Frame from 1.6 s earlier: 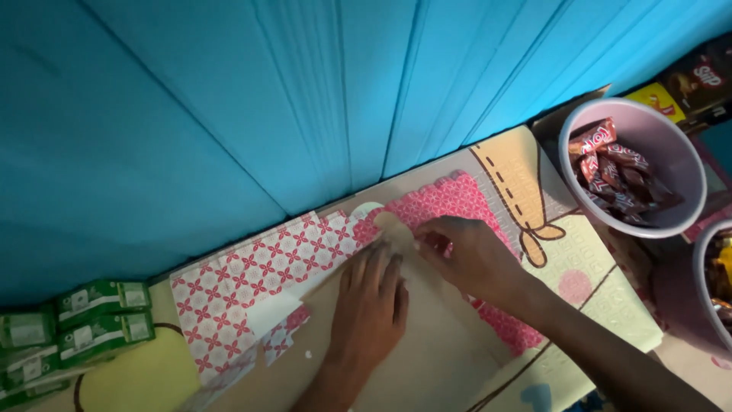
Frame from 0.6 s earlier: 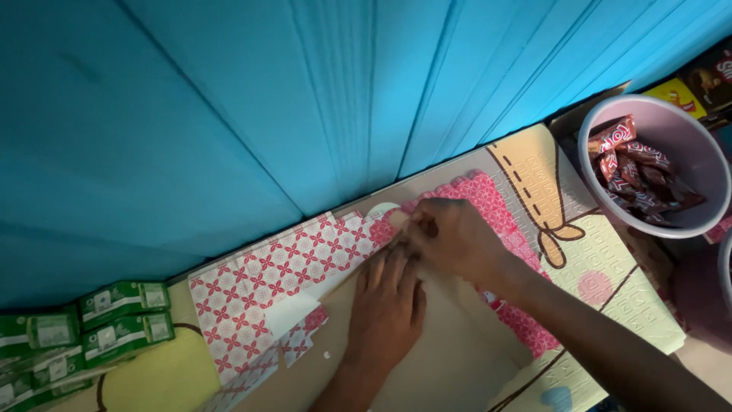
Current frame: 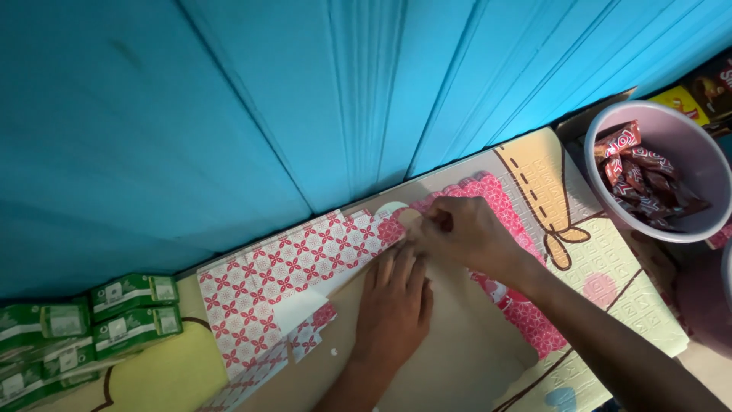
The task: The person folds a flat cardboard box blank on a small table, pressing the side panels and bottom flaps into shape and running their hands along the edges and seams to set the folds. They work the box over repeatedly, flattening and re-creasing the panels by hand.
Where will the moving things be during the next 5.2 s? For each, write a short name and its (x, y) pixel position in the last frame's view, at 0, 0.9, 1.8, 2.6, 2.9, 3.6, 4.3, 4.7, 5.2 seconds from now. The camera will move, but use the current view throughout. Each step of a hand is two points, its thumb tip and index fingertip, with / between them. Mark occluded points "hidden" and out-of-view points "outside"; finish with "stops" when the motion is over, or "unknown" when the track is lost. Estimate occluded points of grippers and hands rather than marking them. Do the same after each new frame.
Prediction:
left hand: (430, 284)/(424, 259) (430, 286)/(425, 256) (431, 292)/(430, 259) (438, 303)/(434, 277) (442, 306)/(437, 277) (441, 309)/(442, 286) (442, 319)/(447, 287) (443, 325)/(447, 297) (447, 332)/(454, 296)
right hand: (426, 228)/(432, 230) (443, 248)/(441, 246) (452, 260)/(447, 257) (457, 272)/(455, 270) (461, 273)/(459, 270) (465, 282)/(460, 275) (463, 283)/(457, 274) (466, 281)/(457, 267) (472, 294)/(473, 293)

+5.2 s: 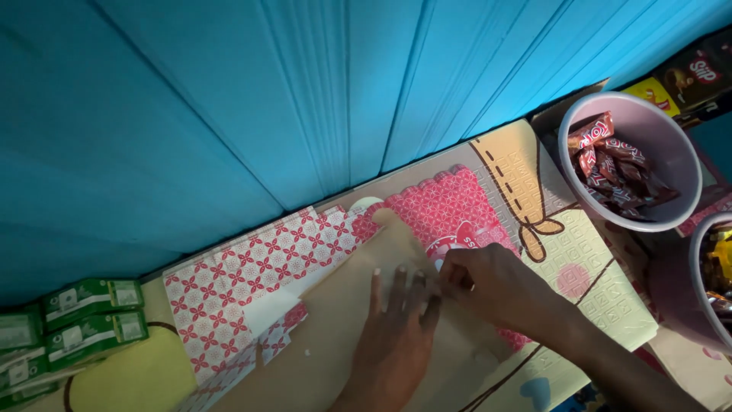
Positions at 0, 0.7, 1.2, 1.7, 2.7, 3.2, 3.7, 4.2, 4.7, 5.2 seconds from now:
flat cardboard box blank: (357, 360) (356, 363) (353, 362) (348, 361) (345, 365) (341, 364) (333, 364) (307, 376) (315, 376) (335, 366)
left hand: (428, 327)/(434, 291) (437, 332)/(434, 304) (433, 335)/(436, 306) (431, 341)/(440, 309) (440, 346)/(452, 317) (452, 362)/(453, 326) (452, 358)/(466, 328) (454, 389)/(452, 344) outside outside
right hand: (452, 288)/(453, 287) (455, 285)/(460, 284) (468, 295)/(474, 295) (475, 304)/(480, 306) (484, 319)/(488, 320) (489, 321)/(488, 320) (480, 335)/(478, 328) (488, 311)/(462, 275) (466, 287)/(424, 277) (495, 315)/(469, 304)

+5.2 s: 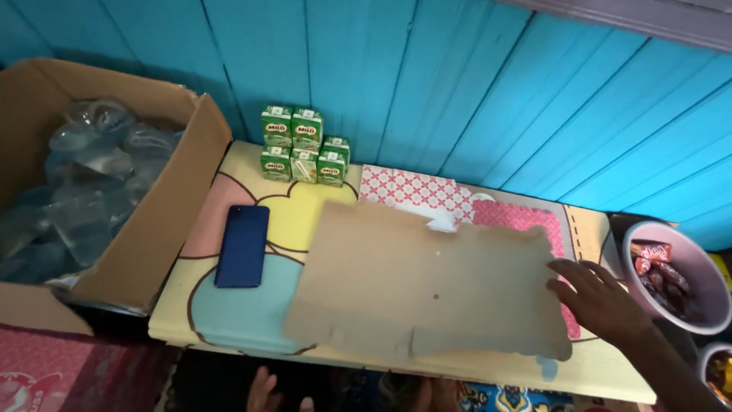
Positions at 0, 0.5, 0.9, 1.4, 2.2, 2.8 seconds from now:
flat cardboard box blank: (426, 286) (433, 313) (443, 338) (457, 295) (451, 298) (457, 289)
left hand: (311, 397)/(287, 385) (383, 399)/(376, 366) (369, 392)/(371, 354) (306, 319)/(310, 296) (329, 336)/(321, 305) (348, 283)/(337, 253)
right hand: (565, 302)/(552, 283) (572, 394)/(554, 368) outside (362, 322)/(363, 302) (386, 294)/(370, 253) (373, 304)/(353, 259)

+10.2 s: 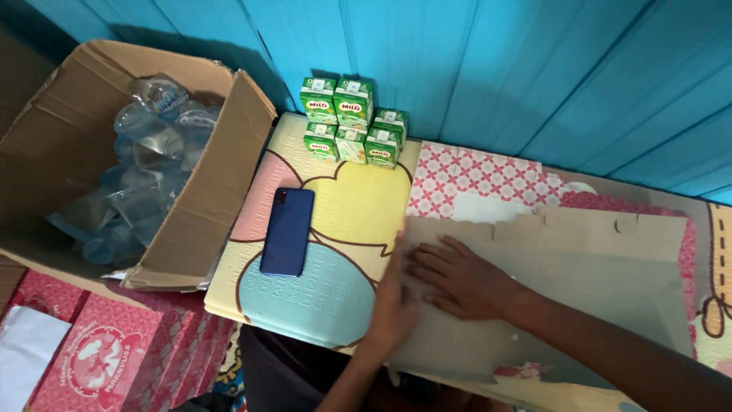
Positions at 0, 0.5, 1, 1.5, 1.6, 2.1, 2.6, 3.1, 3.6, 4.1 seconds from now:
left hand: (402, 298)/(401, 237) (400, 300)/(398, 242) (412, 300)/(408, 248) (404, 311)/(405, 253) (399, 312)/(400, 261) (415, 313)/(409, 269) (393, 341)/(391, 303) (395, 338)/(393, 305) (399, 342)/(399, 307) (399, 349)/(396, 306)
right hand: (430, 299)/(410, 267) (431, 297)/(412, 267) (430, 310)/(414, 279) (428, 311)/(412, 282) (427, 311)/(410, 282) (437, 311)/(420, 295) (431, 327)/(409, 311) (419, 365)/(403, 317) (419, 365)/(403, 322) (419, 365)/(406, 329)

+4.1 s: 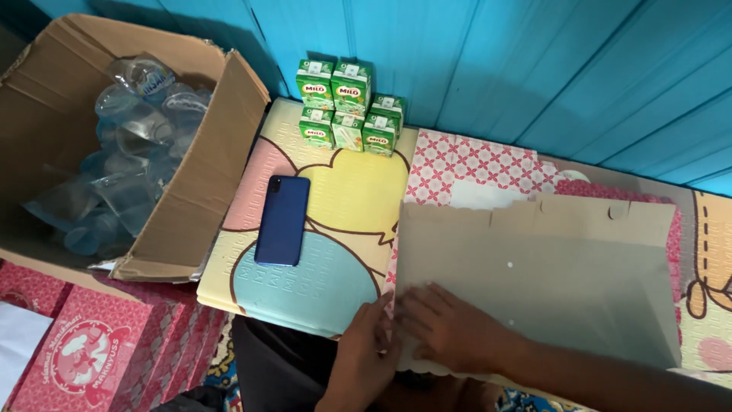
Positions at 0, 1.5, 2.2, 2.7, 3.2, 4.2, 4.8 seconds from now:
left hand: (397, 340)/(394, 297) (398, 352)/(396, 312) (400, 348)/(396, 313) (393, 343)/(395, 310) (408, 328)/(392, 277) (443, 317)/(409, 264) (430, 309)/(400, 260)
right hand: (417, 355)/(403, 320) (422, 356)/(406, 330) (425, 368)/(405, 335) (425, 368)/(407, 335) (430, 337)/(410, 312) (432, 320)/(423, 305) (426, 310)/(413, 286)

